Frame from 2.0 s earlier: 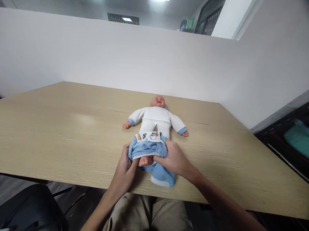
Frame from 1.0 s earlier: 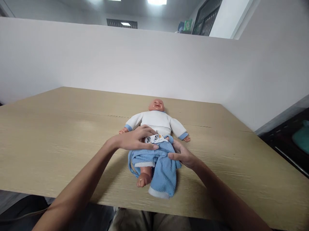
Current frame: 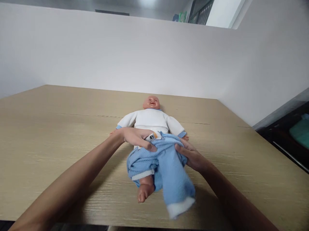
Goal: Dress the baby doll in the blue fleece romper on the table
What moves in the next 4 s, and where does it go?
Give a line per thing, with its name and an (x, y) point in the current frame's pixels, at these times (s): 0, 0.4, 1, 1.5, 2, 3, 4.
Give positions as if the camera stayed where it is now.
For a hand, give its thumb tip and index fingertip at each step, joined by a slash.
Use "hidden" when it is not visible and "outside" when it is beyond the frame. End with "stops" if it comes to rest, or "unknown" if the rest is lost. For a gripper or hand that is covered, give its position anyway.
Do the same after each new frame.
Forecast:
blue fleece romper: (160, 164) (160, 165) (159, 167) (157, 163) (158, 160) (161, 184) (161, 165)
baby doll: (151, 127) (151, 126) (151, 127) (152, 127) (151, 127) (150, 135) (151, 135)
left hand: (156, 154)/(156, 153) (152, 159)/(164, 151) (150, 162)/(159, 160) (145, 171)/(154, 164) (163, 154)/(167, 151) (158, 175)/(162, 159) (158, 170)/(163, 156)
right hand: (173, 146)/(165, 143) (177, 167)/(165, 162) (182, 182)/(162, 173) (172, 158)/(167, 161) (171, 147)/(164, 139) (167, 197)/(166, 182) (175, 172)/(173, 162)

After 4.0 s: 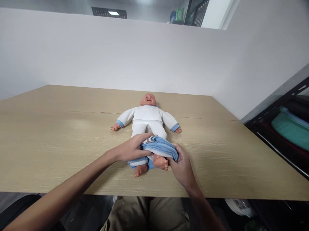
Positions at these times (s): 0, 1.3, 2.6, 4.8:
blue fleece romper: (155, 150) (148, 147) (145, 140) (146, 141)
left hand: (153, 152)/(157, 143) (136, 135)/(141, 135) unknown
right hand: (167, 156)/(166, 148) (161, 133)/(159, 134) (159, 128)/(156, 128) (163, 122)/(164, 125)

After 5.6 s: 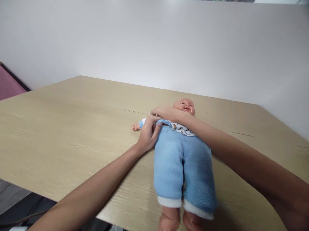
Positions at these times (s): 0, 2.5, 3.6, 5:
blue fleece romper: (182, 164) (179, 158) (177, 158) (180, 160)
right hand: (154, 119)/(154, 115) (178, 114)/(172, 115) (211, 143)/(215, 134) (210, 135)/(202, 134)

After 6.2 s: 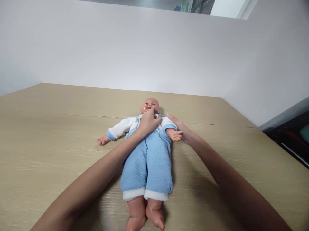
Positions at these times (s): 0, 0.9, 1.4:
left hand: (160, 117)/(161, 113) (169, 119)/(167, 118) (174, 129)/(171, 125)
right hand: (164, 117)/(164, 122) (168, 136)/(168, 139) (184, 138)/(187, 128)

